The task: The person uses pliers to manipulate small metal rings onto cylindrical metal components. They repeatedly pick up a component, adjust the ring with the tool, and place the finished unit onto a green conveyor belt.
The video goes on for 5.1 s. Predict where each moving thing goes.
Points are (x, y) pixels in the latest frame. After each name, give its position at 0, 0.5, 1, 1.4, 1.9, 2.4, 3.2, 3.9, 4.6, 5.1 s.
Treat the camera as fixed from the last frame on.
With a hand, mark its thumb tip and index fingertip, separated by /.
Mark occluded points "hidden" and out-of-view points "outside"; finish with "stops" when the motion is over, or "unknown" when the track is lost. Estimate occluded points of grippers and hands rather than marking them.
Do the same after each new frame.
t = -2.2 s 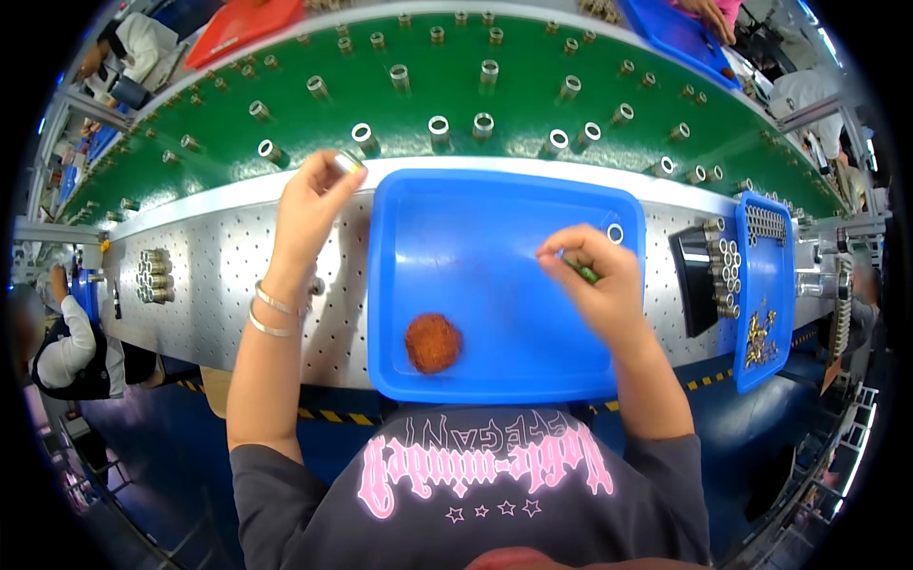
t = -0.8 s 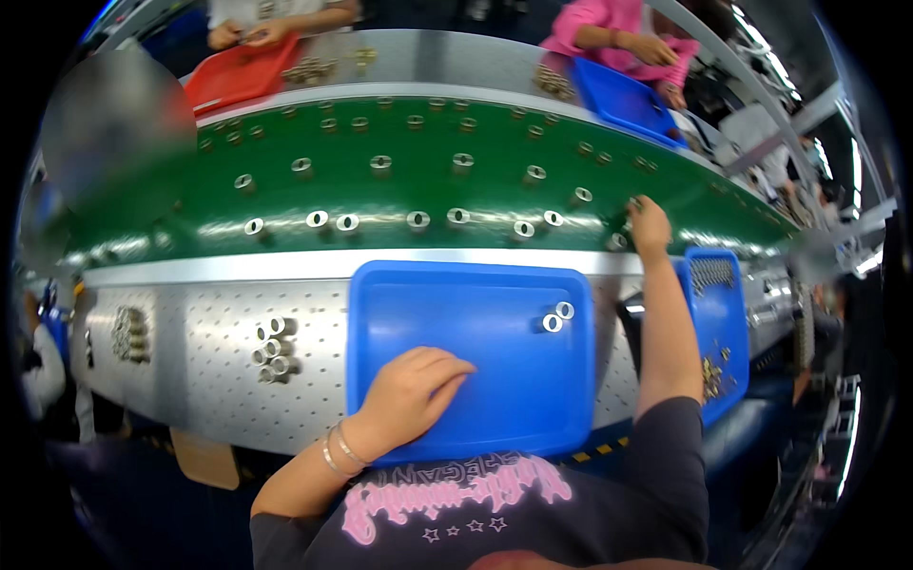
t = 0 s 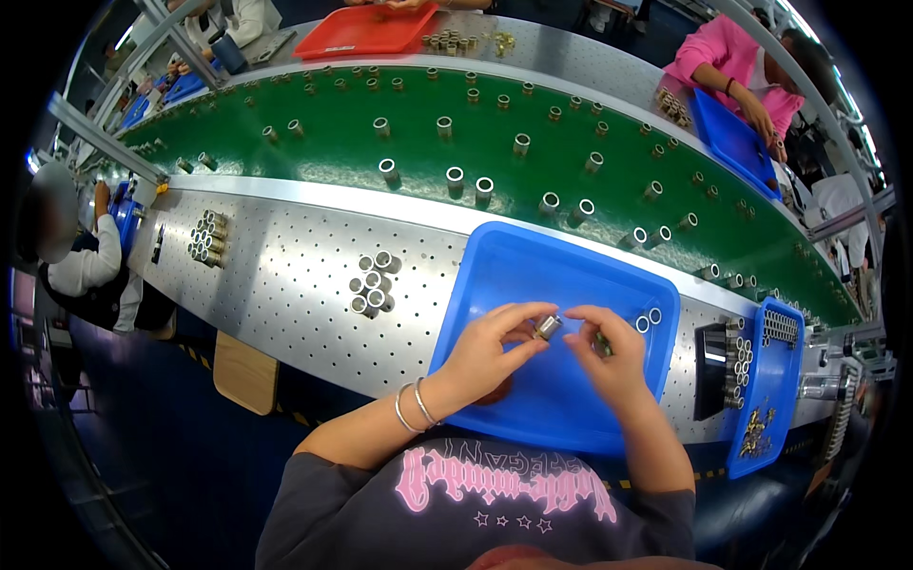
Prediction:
green-handled tweezer pliers: (599, 343) (583, 355) (592, 346) (587, 354) (590, 317) (595, 325) (565, 329) (562, 334) (568, 330) (570, 330)
metal cylinder with yellow ring: (546, 326) (529, 325) (519, 307) (517, 304) (525, 321) (521, 311) (517, 303) (522, 309) stops
left hand: (540, 346)/(553, 311) (526, 345)/(534, 309) (515, 321)/(519, 286) (512, 320)/(515, 279) (519, 339)/(525, 292) (517, 325)/(522, 290) (511, 316)/(517, 283) (521, 326)/(518, 287) (519, 323)/(523, 288) (524, 321)/(528, 288)
right hand: (568, 340)/(568, 320) (549, 348)/(552, 339) (556, 346)/(555, 347) (560, 351)/(557, 336) (559, 318)/(565, 313) (560, 324)/(571, 323) (550, 334)/(555, 312) (549, 335)/(550, 323) stops

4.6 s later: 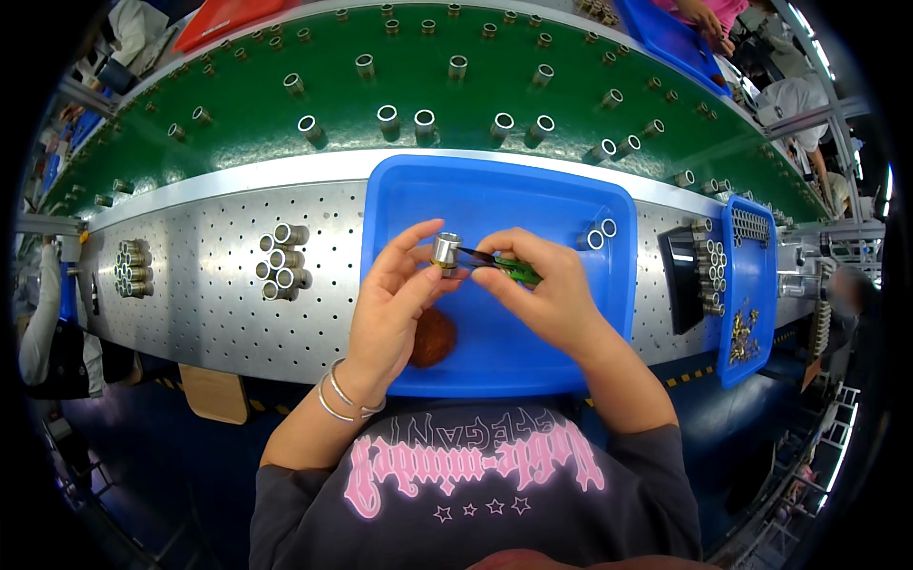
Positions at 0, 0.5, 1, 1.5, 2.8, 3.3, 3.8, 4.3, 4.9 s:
green-handled tweezer pliers: (505, 265) (508, 265) (520, 257) (520, 255) (541, 239) (496, 269) (497, 272) (524, 258) (519, 255)
metal cylinder with yellow ring: (445, 252) (449, 250) (441, 242) (440, 243) (451, 260) (440, 248) (445, 253) (478, 272) (480, 268)
left hand: (442, 271)/(441, 226) (447, 266)/(446, 224) (440, 257)/(435, 215) (446, 266)/(439, 217) (448, 273)/(459, 232) (448, 274)/(436, 220) (454, 282)/(438, 225) (482, 297)/(480, 246) (478, 290)/(482, 248)
right hand: (477, 275)/(484, 255) (481, 275)/(487, 257) (491, 265)/(501, 255) (491, 264)/(502, 253) (507, 250)/(522, 217) (483, 275)/(481, 255) (485, 277)/(481, 261) (498, 262)/(496, 253) (492, 256)/(491, 258)

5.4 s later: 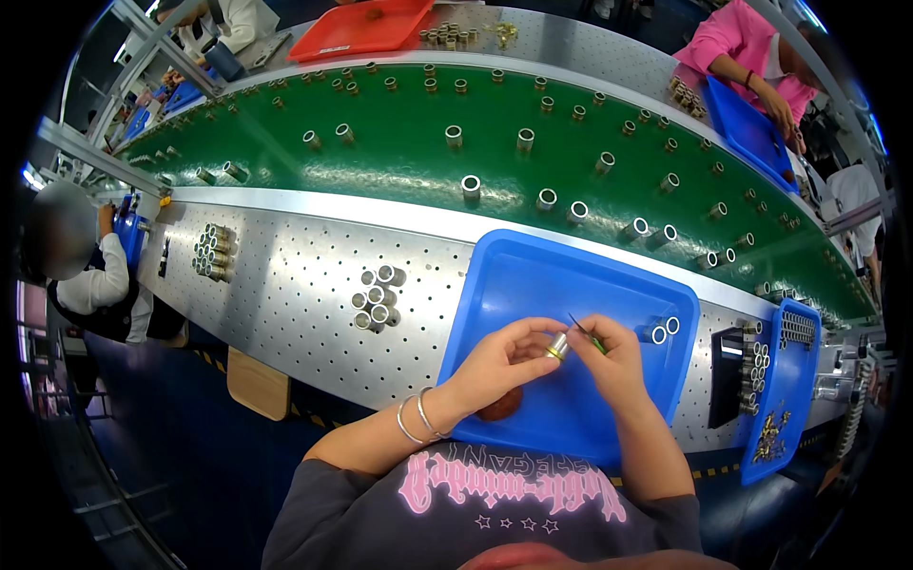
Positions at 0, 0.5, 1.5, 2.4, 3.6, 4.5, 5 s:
green-handled tweezer pliers: (591, 336) (588, 336) (584, 341) (566, 366) (545, 361) (577, 354) (651, 233)
metal cylinder with yellow ring: (558, 346) (556, 346) (551, 346) (521, 335) (528, 332) (550, 353) (636, 233)
left hand: (552, 363)/(560, 329) (552, 364)/(559, 329) (546, 359)/(555, 324) (517, 351)/(518, 307) (524, 357)/(520, 307) (539, 379)/(549, 323) (538, 317)/(557, 280)
right hand: (570, 337)/(569, 340) (567, 334)/(566, 337) (563, 344)/(561, 336) (554, 365)/(556, 360) (553, 370)/(559, 360) (563, 355)/(563, 347) (647, 231)/(650, 227)

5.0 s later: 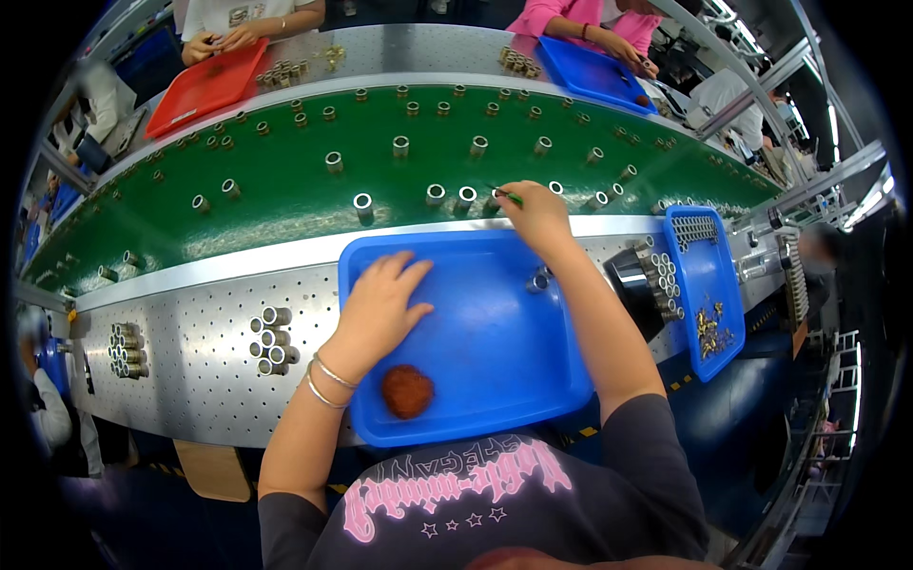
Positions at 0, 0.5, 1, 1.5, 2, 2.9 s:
green-handled tweezer pliers: (509, 197) (548, 201) (558, 208) (559, 201) (559, 202) (619, 177)
left hand: (423, 308)/(428, 268) (441, 288)/(447, 270) (441, 280)/(449, 267) (455, 289)/(456, 278) (447, 286)/(448, 278) (426, 279)/(430, 274)
right hand: (504, 196)/(508, 191) (531, 199)/(526, 203) (537, 202)/(533, 205) (541, 200)/(536, 204) (541, 199)/(536, 205) (603, 178)/(603, 177)

